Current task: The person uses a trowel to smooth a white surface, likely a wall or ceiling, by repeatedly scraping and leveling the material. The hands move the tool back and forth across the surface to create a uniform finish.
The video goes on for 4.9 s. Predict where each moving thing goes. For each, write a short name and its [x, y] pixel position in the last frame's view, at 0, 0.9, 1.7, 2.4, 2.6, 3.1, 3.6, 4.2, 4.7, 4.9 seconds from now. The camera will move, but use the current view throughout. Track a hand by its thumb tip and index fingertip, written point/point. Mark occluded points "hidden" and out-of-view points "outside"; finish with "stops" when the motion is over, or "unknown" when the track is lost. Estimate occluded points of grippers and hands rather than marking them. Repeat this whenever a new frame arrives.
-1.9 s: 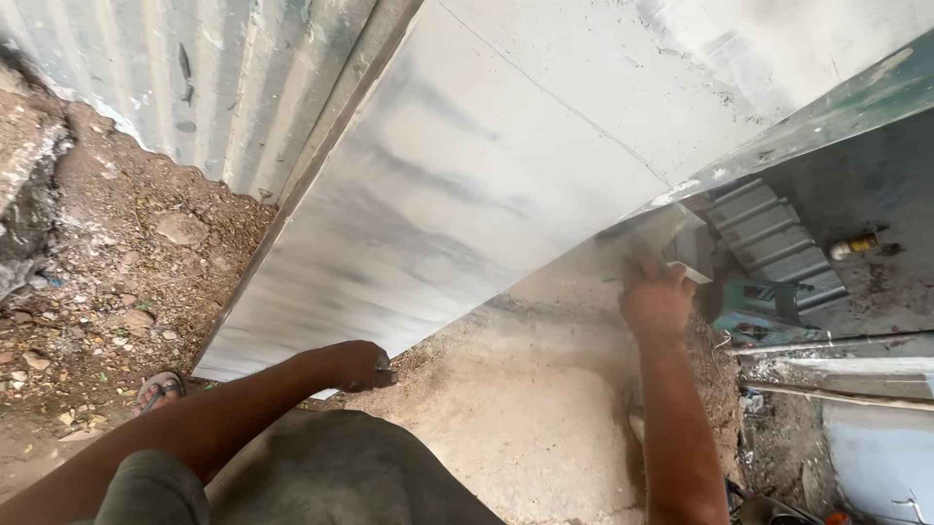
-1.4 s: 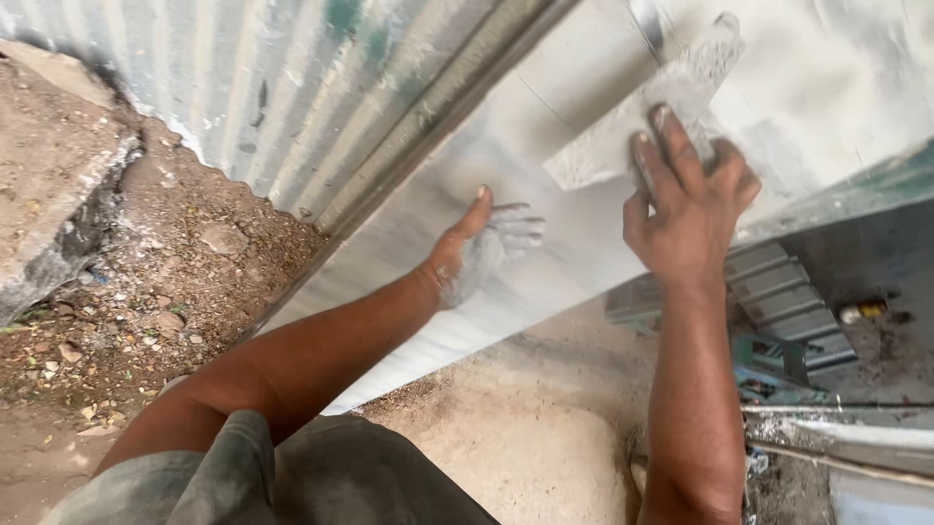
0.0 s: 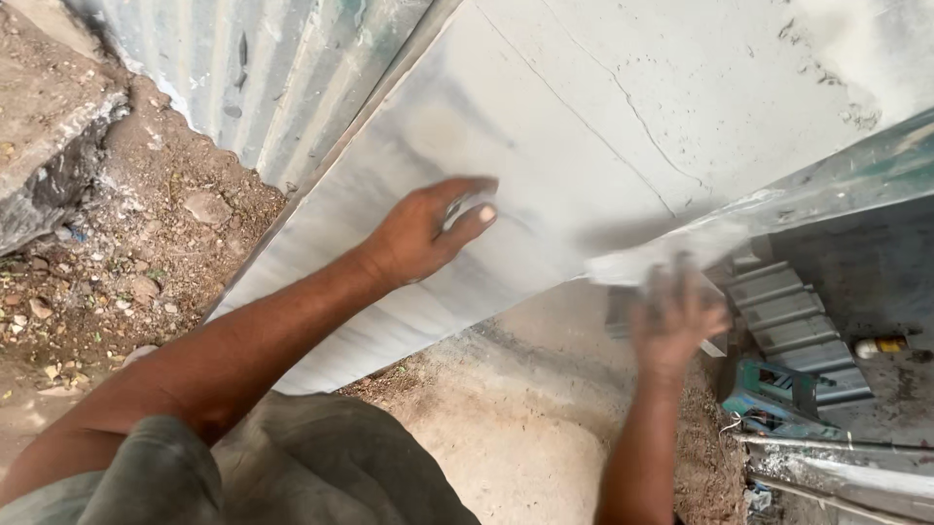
flat metal putty trowel: [664, 258] [525, 95] [697, 302] outside [792, 113] [834, 164] [500, 289] [571, 72] [691, 198] [717, 259]
left hand: [490, 217]/[490, 187] [439, 344]/[414, 347] [465, 351]/[463, 359] [456, 247]/[492, 301] [447, 267]/[469, 315] [465, 273]/[483, 296] [546, 216]/[533, 148] [402, 357]/[385, 357] [417, 387]/[384, 382] [431, 408]/[415, 405]
right hand: [640, 285]/[648, 260] [532, 191]/[524, 140] [668, 318]/[688, 277] [724, 92]/[720, 23] [780, 185]/[777, 140] [794, 228]/[802, 187] [528, 313]/[520, 299] [585, 156]/[558, 101] [675, 259]/[674, 213] [693, 307]/[708, 286]

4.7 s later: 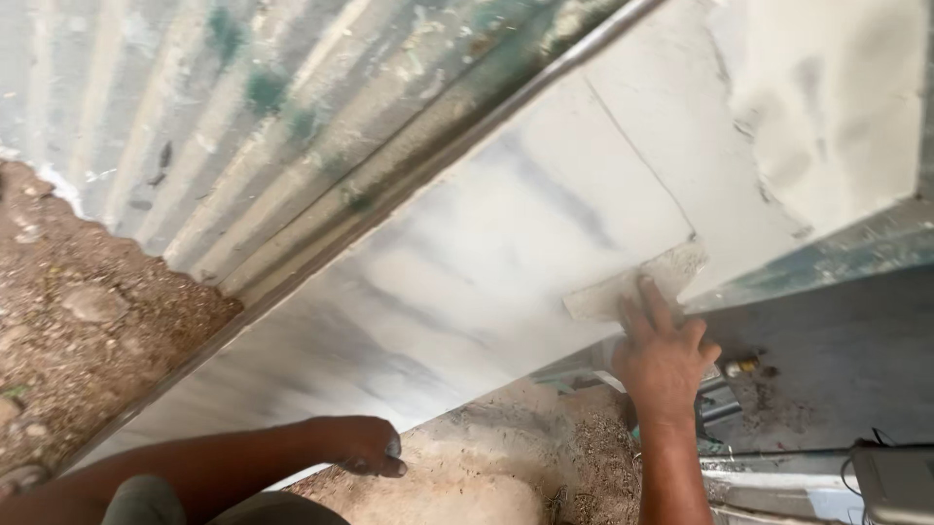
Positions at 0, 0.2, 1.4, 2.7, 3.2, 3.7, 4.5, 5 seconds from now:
flat metal putty trowel: [638, 286] [658, 328] [732, 143] [532, 417] [628, 145] [723, 312] [736, 100] [773, 23]
left hand: [402, 472]/[368, 471] [417, 492]/[397, 490] [465, 355]/[484, 399] [375, 218]/[457, 234] [406, 337]/[440, 378] [436, 381]/[446, 412] [414, 358]/[427, 385] [392, 360]/[400, 392]
right hand: [630, 337]/[626, 297] [644, 371]/[653, 352] [723, 216]/[722, 183] [518, 442]/[529, 400] [630, 221]/[612, 178] [711, 365]/[707, 319] [731, 192]/[730, 141] [784, 99]/[780, 33]

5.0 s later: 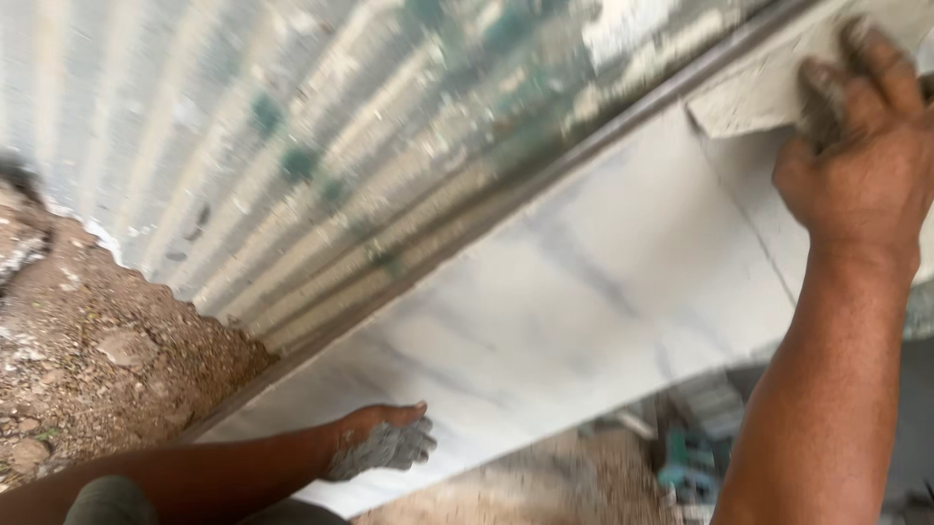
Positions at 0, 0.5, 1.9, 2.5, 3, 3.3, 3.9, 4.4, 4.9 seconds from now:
flat metal putty trowel: [803, 80] [869, 260] [555, 497] [548, 322] [752, 194] [800, 281] [583, 493] outside [330, 484]
left hand: [423, 403]/[430, 431] [448, 428]/[449, 453] [476, 347]/[537, 368] [381, 224]/[490, 223] [499, 367]/[536, 407] [474, 373]/[507, 409] [502, 447]/[510, 437] [470, 375]/[490, 383] [349, 283]/[449, 312]
right hand: [816, 152]/[811, 90] [844, 306]/[859, 268] [560, 523]/[581, 458] [572, 362]/[562, 331] [773, 272]/[767, 231] [801, 356]/[805, 315] [586, 519]/[572, 503] outside/[558, 513] [364, 506]/[358, 478]

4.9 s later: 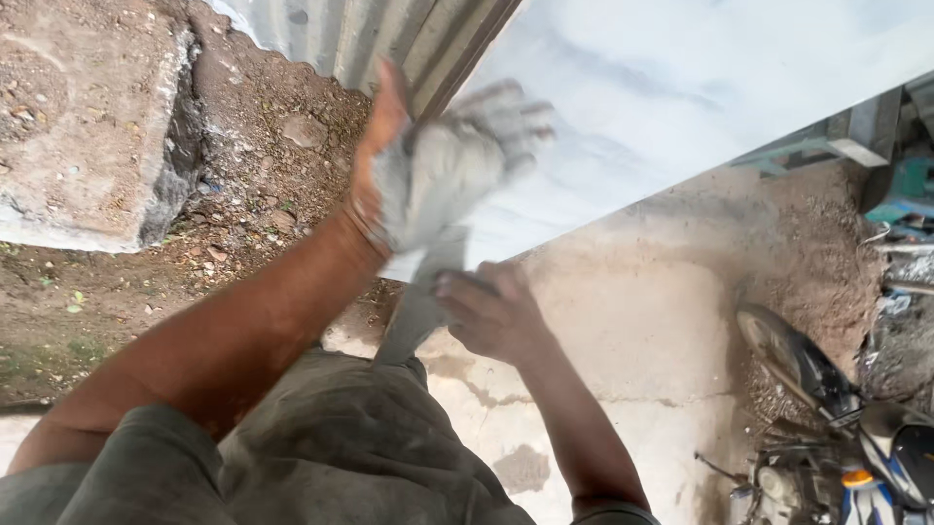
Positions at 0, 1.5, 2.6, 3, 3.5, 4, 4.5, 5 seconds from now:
flat metal putty trowel: [426, 296] [514, 181] [528, 286] [510, 220] [411, 219] [470, 107] [610, 180] [615, 262]
left hand: [374, 67]/[519, 91] [264, 215]/[306, 255] [440, 174]/[502, 228] [438, 198]/[515, 218] [238, 105]/[331, 105] [360, 244]/[405, 263] [422, 256]/[448, 280] [480, 238]/[494, 231]
right hand: [463, 315]/[450, 290] [502, 164]/[535, 182] [550, 326]/[549, 282] [509, 281]/[511, 230] [439, 253]/[416, 230] [484, 164]/[461, 125] [609, 224]/[601, 194] [613, 279]/[621, 243]

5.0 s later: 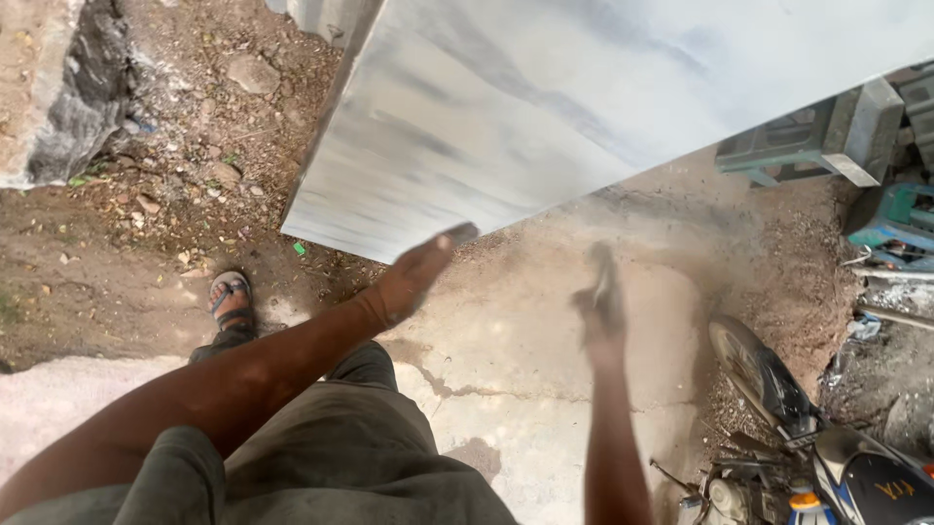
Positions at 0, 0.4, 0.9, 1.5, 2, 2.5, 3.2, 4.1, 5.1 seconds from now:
flat metal putty trowel: [603, 284] [444, 340] [422, 285] [453, 115] [662, 254] [455, 347] [538, 146] [542, 323] [832, 119]
left hand: [453, 248]/[473, 236] [483, 221]/[492, 208] [392, 211]/[458, 229] [284, 159]/[378, 176] [372, 224]/[415, 240] [482, 233]/[487, 220] [357, 243]/[392, 266] [529, 300]/[547, 271] [384, 241]/[401, 272]
right hand: [597, 304]/[612, 263] [458, 364]/[441, 345] [429, 329]/[430, 286] [473, 189]/[464, 137] [636, 278]/[657, 234] [502, 384]/[467, 332] [560, 195]/[530, 161] [546, 368]/[522, 310] [807, 163]/[782, 120]

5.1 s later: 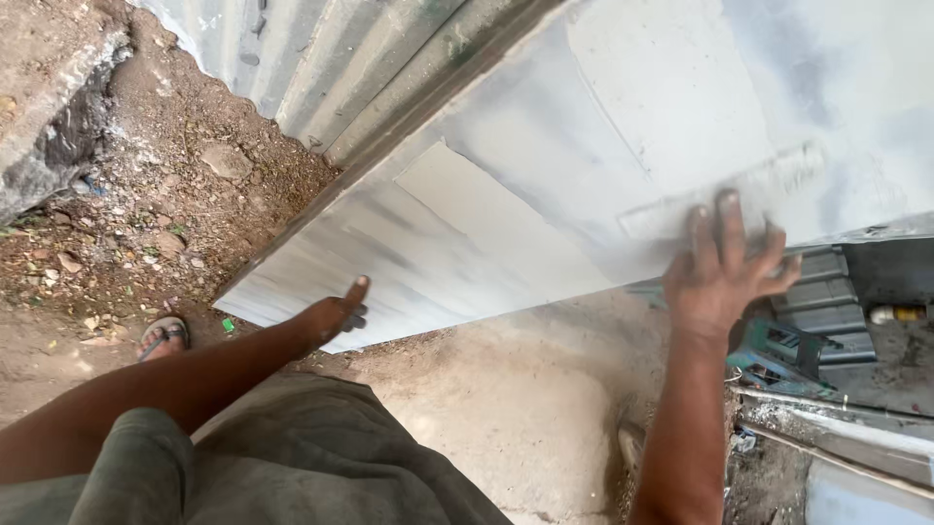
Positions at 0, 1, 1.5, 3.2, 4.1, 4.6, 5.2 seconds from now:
flat metal putty trowel: [721, 197] [805, 109] outside outside outside outside outside
left hand: [361, 281]/[367, 318] [450, 187]/[442, 172] [445, 327]/[443, 322] outside/[778, 23] outside/[457, 36] [353, 13]/[410, 68] [357, 64]/[399, 108]
right hand: [709, 229]/[690, 195] [810, 184]/[786, 142] outside outside outside outside outside

